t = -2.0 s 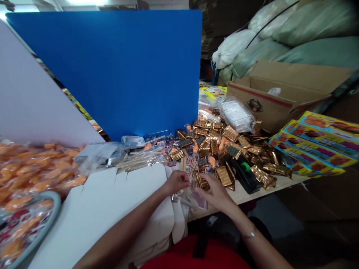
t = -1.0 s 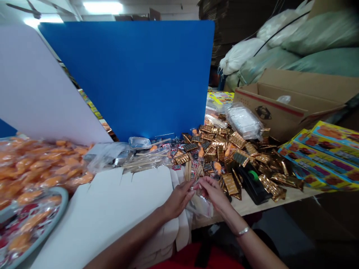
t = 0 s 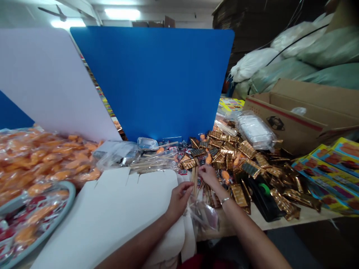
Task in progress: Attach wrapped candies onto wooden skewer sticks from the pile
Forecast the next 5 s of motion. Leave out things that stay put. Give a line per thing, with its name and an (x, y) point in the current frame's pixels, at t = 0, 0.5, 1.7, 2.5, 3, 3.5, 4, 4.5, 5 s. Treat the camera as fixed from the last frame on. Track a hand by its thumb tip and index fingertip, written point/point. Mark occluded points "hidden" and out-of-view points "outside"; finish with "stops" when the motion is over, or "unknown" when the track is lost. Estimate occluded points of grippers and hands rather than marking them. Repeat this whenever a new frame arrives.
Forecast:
clear plastic sleeve: (196, 205) (198, 205) (202, 210) (194, 214) (193, 221) (193, 216) (204, 211) (212, 213) (204, 228)
small bunch of wooden skewers: (196, 182) (199, 179) (250, 189) (217, 205) (207, 209) (186, 193) (215, 183) (243, 183) (221, 196)
left hand: (192, 188)/(195, 186) (195, 190)/(197, 189) (197, 192)/(198, 195) (183, 205)/(187, 196) (178, 201)/(182, 183) (178, 200)/(180, 179) (202, 198)/(199, 172) (216, 201)/(216, 187) (220, 199)/(219, 204)
right hand: (198, 171)/(196, 172) (197, 167)/(198, 170) (247, 188)/(244, 188) (211, 211)/(198, 209) (198, 213)/(188, 215) (185, 202)/(184, 207) (202, 193)/(204, 195) (227, 185)/(231, 188) (236, 179)/(230, 176)

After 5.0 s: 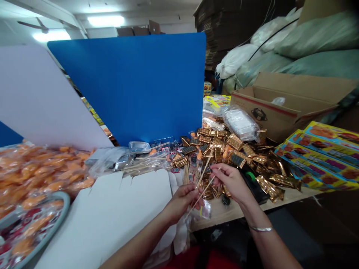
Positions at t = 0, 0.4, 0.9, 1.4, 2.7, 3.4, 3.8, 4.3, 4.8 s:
clear plastic sleeve: (188, 217) (187, 213) (186, 214) (184, 221) (182, 227) (194, 215) (193, 218) (198, 217) (185, 221)
small bunch of wooden skewers: (203, 187) (210, 173) (209, 173) (208, 176) (188, 208) (195, 215) (195, 218) (200, 218) (185, 221)
left hand: (202, 190)/(203, 194) (199, 195)/(201, 197) (198, 200)/(200, 194) (197, 203)/(198, 193) (193, 184)/(202, 187) (196, 184)/(199, 188) (198, 189)/(200, 198) (209, 197)/(209, 191) (203, 194)/(203, 195)
right hand: (215, 169)/(212, 168) (240, 150)/(238, 146) (239, 147)/(237, 144) (237, 146)/(236, 145) (200, 191)/(190, 176) (197, 182)/(189, 180) (195, 186)/(194, 189) (213, 183)/(210, 181) (207, 199)/(202, 193)

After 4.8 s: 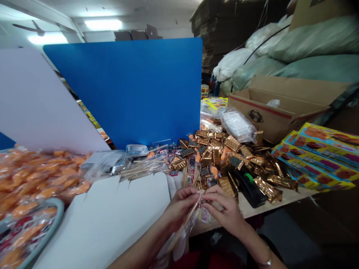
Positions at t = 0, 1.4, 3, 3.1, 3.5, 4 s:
clear plastic sleeve: (184, 226) (140, 163) hidden hidden hidden hidden
small bunch of wooden skewers: (184, 226) (140, 163) hidden hidden hidden hidden
small bunch of wooden skewers: hidden hidden (197, 175) (194, 176) (221, 169) (229, 178)
left hand: (202, 197)/(202, 198) (151, 165)/(152, 163) (190, 168)/(191, 174) unknown

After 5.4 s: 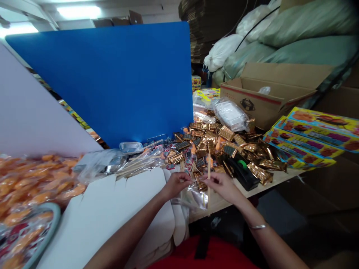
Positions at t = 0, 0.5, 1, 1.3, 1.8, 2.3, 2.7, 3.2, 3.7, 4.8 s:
clear plastic sleeve: (192, 196) (196, 196) (192, 197) (193, 198) (192, 197) (191, 194) (190, 199) (187, 216) (187, 215) (195, 212)
small bunch of wooden skewers: (209, 185) (204, 189) (230, 163) (219, 168) (190, 177) (200, 177) (203, 171) (191, 210) (189, 213) (196, 212)
left hand: (193, 182)/(191, 185) (198, 188)/(203, 181) (184, 178)/(192, 178) (187, 179)/(194, 183) (188, 179)/(193, 187) (185, 197)/(179, 168) (200, 181)/(204, 185) (199, 184)/(206, 186) (199, 181)/(202, 185) (206, 187)/(204, 172)
right hand: (206, 179)/(205, 179) (199, 181)/(198, 185) (220, 165)/(216, 163) (205, 172)/(201, 170) (197, 175)/(192, 171) (200, 173)/(200, 174) (207, 168)/(209, 155) (199, 174)/(197, 169) (200, 179)/(194, 180) (209, 175)/(206, 172)

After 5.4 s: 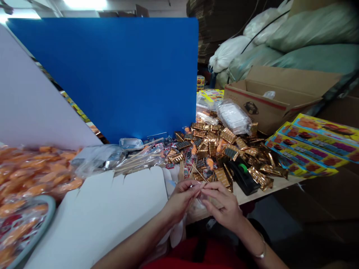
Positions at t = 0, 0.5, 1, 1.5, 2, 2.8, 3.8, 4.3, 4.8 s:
clear plastic sleeve: (182, 213) (191, 206) (132, 158) (131, 163) hidden hidden hidden hidden hidden
small bunch of wooden skewers: (186, 209) (188, 209) (132, 158) (131, 163) hidden hidden hidden hidden hidden
small bunch of wooden skewers: hidden hidden hidden (186, 160) (195, 156) (206, 153) (211, 185) (213, 184) (253, 174)
left hand: (204, 189)/(203, 189) (198, 196)/(198, 202) (148, 150)/(148, 152) (148, 159)/(149, 158) (175, 176)/(175, 176) (197, 187)/(195, 192) (204, 190)/(200, 190) (204, 189)/(203, 188) (188, 178)/(194, 180)

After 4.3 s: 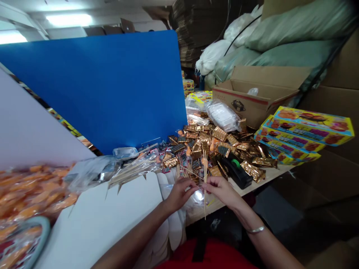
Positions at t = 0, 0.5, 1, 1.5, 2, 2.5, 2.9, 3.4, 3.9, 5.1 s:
clear plastic sleeve: (196, 197) (191, 195) (189, 196) (188, 197) (183, 196) (175, 185) (181, 195) (180, 208) (180, 209) (177, 218)
small bunch of wooden skewers: (205, 183) (237, 167) (209, 176) (202, 174) (184, 172) (193, 166) (189, 175) (183, 204) (182, 206) (177, 218)
left hand: (198, 189)/(197, 188) (181, 180)/(187, 181) (181, 181)/(186, 182) (184, 181)/(187, 182) (178, 179)/(183, 179) unknown
right hand: (202, 184)/(206, 193) (220, 175)/(217, 174) (197, 182)/(193, 181) (190, 182)/(189, 174) (182, 180)/(185, 160) (191, 165)/(191, 167) (193, 172)/(193, 154) (187, 176)/(185, 172) (192, 175)/(187, 175) (196, 191)/(189, 191)

